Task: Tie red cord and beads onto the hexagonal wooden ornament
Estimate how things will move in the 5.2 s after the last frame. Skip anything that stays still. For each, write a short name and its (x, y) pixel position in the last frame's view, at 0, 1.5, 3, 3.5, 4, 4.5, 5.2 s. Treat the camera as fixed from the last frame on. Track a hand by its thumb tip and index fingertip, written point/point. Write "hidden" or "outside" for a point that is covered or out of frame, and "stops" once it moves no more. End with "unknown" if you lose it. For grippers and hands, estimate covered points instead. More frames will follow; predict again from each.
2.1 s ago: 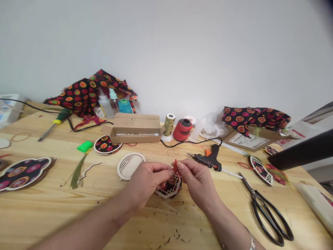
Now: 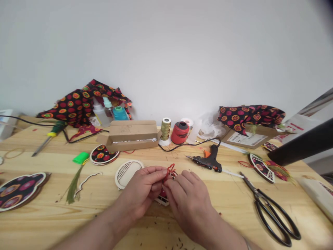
hexagonal wooden lattice ornament with patterned fabric: (163, 192) (173, 193) (173, 190) (173, 190) (175, 191) (172, 188) (172, 193)
red cord with beads: (170, 169) (177, 166) (175, 169) (176, 168) (176, 167) (177, 167) (173, 169)
left hand: (170, 171)/(170, 174) (178, 180)/(182, 185) (174, 174)/(173, 186) (175, 178)/(174, 188) (174, 182)/(179, 186) (171, 183)/(172, 188) (177, 180)/(180, 170)
right hand: (171, 190)/(167, 193) (179, 169)/(179, 179) (178, 172)/(177, 178) (180, 171)/(178, 176) (178, 171)/(180, 175) (177, 171)/(180, 174) (177, 174)/(175, 179)

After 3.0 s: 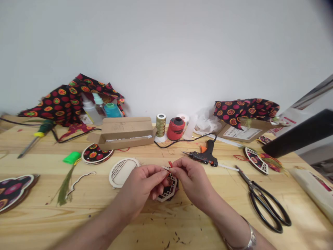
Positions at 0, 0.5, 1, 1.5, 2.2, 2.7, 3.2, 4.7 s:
hexagonal wooden lattice ornament with patterned fabric: (168, 187) (168, 186) (170, 187) (167, 184) (168, 189) (166, 188) (166, 188) (161, 188)
left hand: (168, 171)/(168, 182) (170, 174)/(169, 185) (169, 179)/(174, 183) (166, 179)/(167, 185) (172, 176)/(175, 167) (169, 174)/(173, 171) (170, 175)/(173, 179) (165, 168)/(167, 169)
right hand: (173, 168)/(173, 174) (175, 167)/(174, 173) (173, 167)/(175, 171) (172, 167)/(175, 171) (173, 170)/(170, 176) (172, 171)/(170, 176) (170, 170)/(172, 174) (167, 176)/(162, 181)

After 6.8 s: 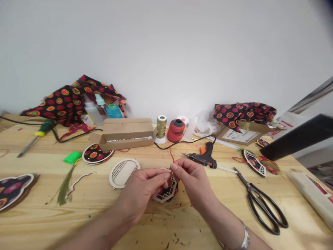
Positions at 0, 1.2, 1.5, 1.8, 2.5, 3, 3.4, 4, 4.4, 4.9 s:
red cord with beads: (173, 158) (170, 166) (170, 165) (168, 165) (169, 164) stops
left hand: (170, 172)/(172, 182) (168, 171)/(170, 173) (168, 170)/(170, 173) (167, 169)/(168, 175) (168, 172)/(171, 175) (168, 172)/(171, 176) (166, 169)/(169, 173) (163, 168)/(166, 172) (166, 182)/(175, 184) (170, 187)/(177, 183)
right hand: (171, 165)/(174, 173) (165, 178)/(167, 165) (167, 177)/(167, 165) (169, 174)/(169, 162) (168, 171)/(168, 171) (173, 168)/(171, 173) (175, 165)/(173, 170) (174, 164)/(174, 171) (173, 166)/(174, 172) (172, 166)/(175, 172)

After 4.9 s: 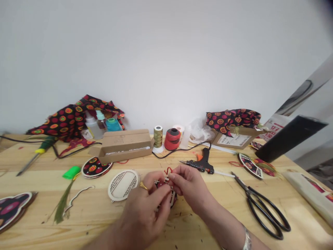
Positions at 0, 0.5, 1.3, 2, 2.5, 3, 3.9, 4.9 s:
hexagonal wooden lattice ornament with patterned fabric: (169, 195) (165, 199) (161, 197) (163, 198) (162, 198) (162, 198) (161, 194) (161, 196)
red cord with beads: (169, 172) (165, 174) (166, 172) (167, 172) (166, 173) (165, 174) (162, 170) (163, 172)
left hand: (168, 193)/(174, 189) (169, 182)/(173, 178) (166, 180)/(169, 184) (167, 180)/(172, 181) (168, 181)/(172, 178) (169, 183)/(173, 187) (163, 176)/(164, 177) (162, 174)/(163, 175)
right hand: (169, 173)/(173, 178) (167, 177)/(168, 183) (165, 176)/(169, 182) (166, 176)/(169, 181) (166, 176)/(170, 180) (165, 177)/(170, 180) (167, 176)/(168, 182) (168, 187)/(164, 192)

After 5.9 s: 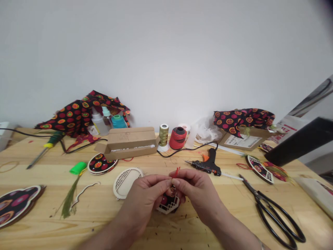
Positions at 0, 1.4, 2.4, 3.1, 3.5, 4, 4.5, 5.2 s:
red cord with beads: (176, 173) (180, 172) (179, 170) (177, 175) (175, 175) (174, 177) (169, 172) (170, 173)
left hand: (174, 180)/(177, 185) (176, 187)/(179, 192) (171, 180)/(173, 170) (176, 184)/(180, 185) (176, 184)/(180, 189) (175, 183)/(177, 188) (171, 177)/(172, 181) (171, 178)/(172, 180)
right hand: (171, 180)/(170, 179) (180, 175)/(180, 181) (178, 175)/(180, 181) (173, 179)/(176, 184) (172, 178)/(179, 183) (176, 173)/(176, 186) (177, 178)/(178, 183) (171, 203)/(166, 196)

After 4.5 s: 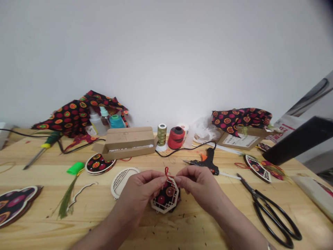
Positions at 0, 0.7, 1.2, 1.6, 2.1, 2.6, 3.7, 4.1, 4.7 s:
hexagonal wooden lattice ornament with patterned fabric: (165, 196) (162, 195) (167, 198) (166, 198) (166, 198) (166, 198) (169, 197) (172, 196) (173, 197)
red cord with beads: (166, 172) (167, 173) (169, 173) (170, 173) (172, 172) (174, 172) (179, 169) stops
left hand: (168, 177)/(169, 181) (168, 178)/(170, 179) (169, 178)/(170, 180) (170, 179)/(173, 182) (171, 180)/(173, 187) (171, 179)/(175, 186) (173, 182)/(172, 186) (174, 190)/(177, 191) (172, 191)/(179, 191)
right hand: (174, 178)/(175, 183) (168, 202)/(163, 196) (175, 171)/(171, 182) (171, 177)/(167, 185) (169, 179)/(169, 179) (175, 175)/(174, 182) (179, 175)/(178, 181) (178, 175)/(177, 181) (175, 175)/(176, 180)

